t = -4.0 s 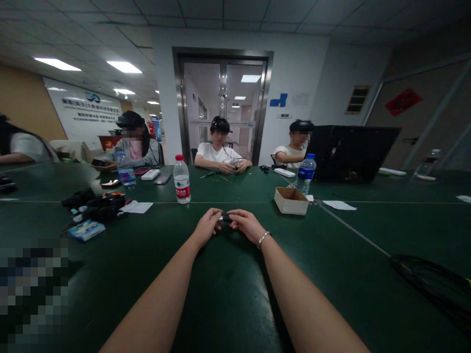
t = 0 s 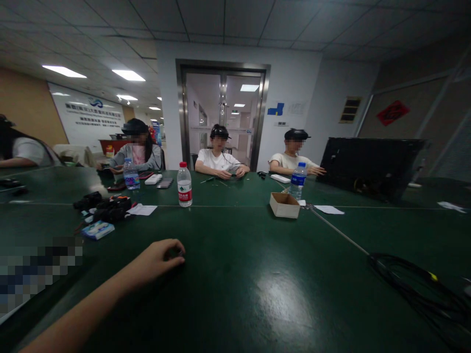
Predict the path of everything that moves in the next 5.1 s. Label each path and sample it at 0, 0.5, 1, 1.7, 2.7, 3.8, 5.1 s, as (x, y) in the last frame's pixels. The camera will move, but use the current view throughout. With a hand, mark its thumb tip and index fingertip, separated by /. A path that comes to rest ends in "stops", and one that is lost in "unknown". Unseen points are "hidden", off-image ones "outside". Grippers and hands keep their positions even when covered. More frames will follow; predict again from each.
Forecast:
small black plastic device with a metal tip: (173, 253) (217, 229) (218, 222) (223, 223) stops
left hand: (183, 259)/(184, 254) (225, 231)/(223, 229) (223, 224)/(222, 219) (221, 220)/(219, 218) (222, 220)/(221, 220) (221, 218)/(220, 224) (221, 217)/(220, 219)

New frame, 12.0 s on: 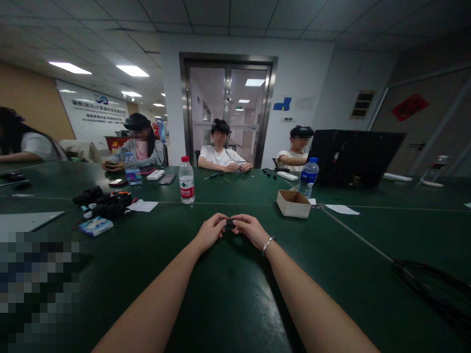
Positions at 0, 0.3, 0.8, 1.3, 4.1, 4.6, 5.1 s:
small black plastic device with a metal tip: (230, 224) (230, 225) (229, 224) (230, 223) hidden (258, 245) (238, 225)

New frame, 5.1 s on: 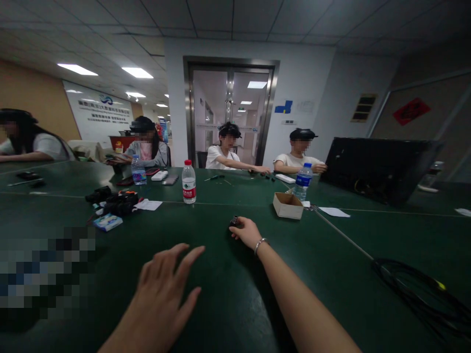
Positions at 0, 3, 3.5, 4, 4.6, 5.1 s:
small black plastic device with a metal tip: (235, 225) (232, 222) (232, 222) (232, 222) (226, 223) (224, 223)

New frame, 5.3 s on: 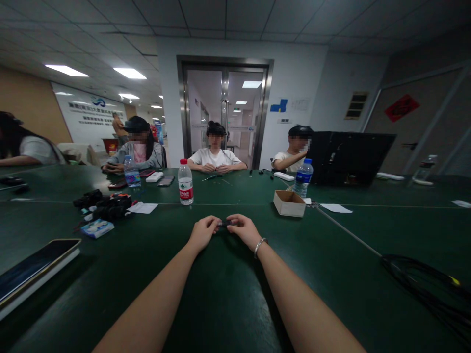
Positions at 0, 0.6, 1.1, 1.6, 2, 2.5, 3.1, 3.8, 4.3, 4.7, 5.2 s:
right hand: (228, 228)/(227, 219) (227, 227)/(228, 219) (228, 228)/(228, 218) (228, 227)/(227, 217) (229, 219)/(229, 218) (227, 221)/(228, 219) (227, 222)/(230, 221) (227, 218)/(228, 223) (229, 217)/(229, 228) (228, 219)/(228, 225) (227, 220)/(228, 226)

